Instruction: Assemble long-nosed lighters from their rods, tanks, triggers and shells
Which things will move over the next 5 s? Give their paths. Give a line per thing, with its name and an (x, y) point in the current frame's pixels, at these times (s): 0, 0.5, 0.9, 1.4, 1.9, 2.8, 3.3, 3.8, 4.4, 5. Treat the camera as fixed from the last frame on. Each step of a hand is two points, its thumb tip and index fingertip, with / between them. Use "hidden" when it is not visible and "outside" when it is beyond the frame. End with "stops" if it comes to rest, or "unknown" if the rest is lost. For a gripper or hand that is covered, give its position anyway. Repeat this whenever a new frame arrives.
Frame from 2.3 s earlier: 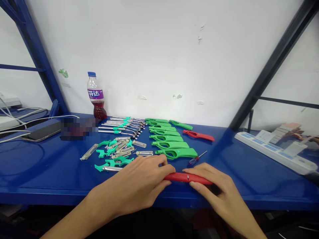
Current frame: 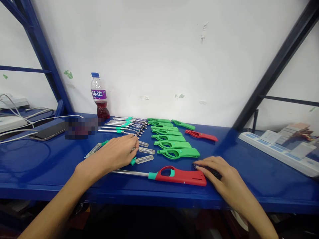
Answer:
red long-nosed lighter: (169, 175) (169, 175) (169, 175) (169, 175) (169, 175) (169, 175) (169, 175) (169, 175) (158, 173) (158, 173)
small purple-handled screwdriver: (204, 169) (205, 169) (206, 169) (226, 162) (244, 155) (246, 164) (242, 163) (227, 161) (219, 156) (218, 154)
right hand: (199, 167)/(193, 165) (199, 167)/(193, 165) (199, 166)/(193, 164) (226, 160)/(226, 153) (270, 148)/(273, 141) (262, 163)/(279, 159) (257, 161)/(269, 154) (229, 158)/(241, 149) (213, 150)/(220, 141) (221, 152)/(221, 138)

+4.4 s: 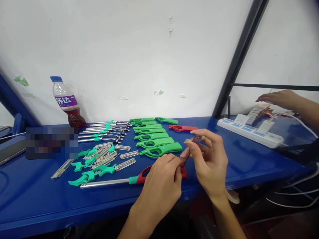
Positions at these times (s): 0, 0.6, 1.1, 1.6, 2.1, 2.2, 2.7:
left hand: (179, 165)/(189, 164) (182, 166)/(189, 167) (181, 164)/(188, 170) (182, 165)/(190, 167) stops
right hand: (188, 144)/(192, 134) (195, 144)/(192, 131) (188, 147)/(191, 136) (186, 149)/(192, 138) (187, 148)/(193, 137) (187, 149)/(192, 139) (187, 150)/(195, 141)

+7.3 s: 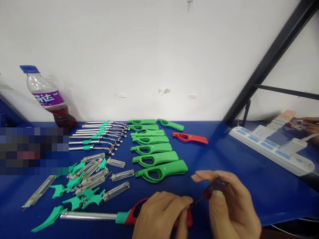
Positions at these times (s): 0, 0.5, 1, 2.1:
small purple-handled screwdriver: (208, 193) (219, 203) (207, 198) (210, 174)
left hand: (177, 209)/(194, 201) (181, 224)/(197, 198) (182, 224)/(197, 199) (180, 221)/(194, 210)
right hand: (214, 187)/(211, 174) (201, 195)/(223, 197) (205, 197)/(210, 187) (209, 163)/(216, 160)

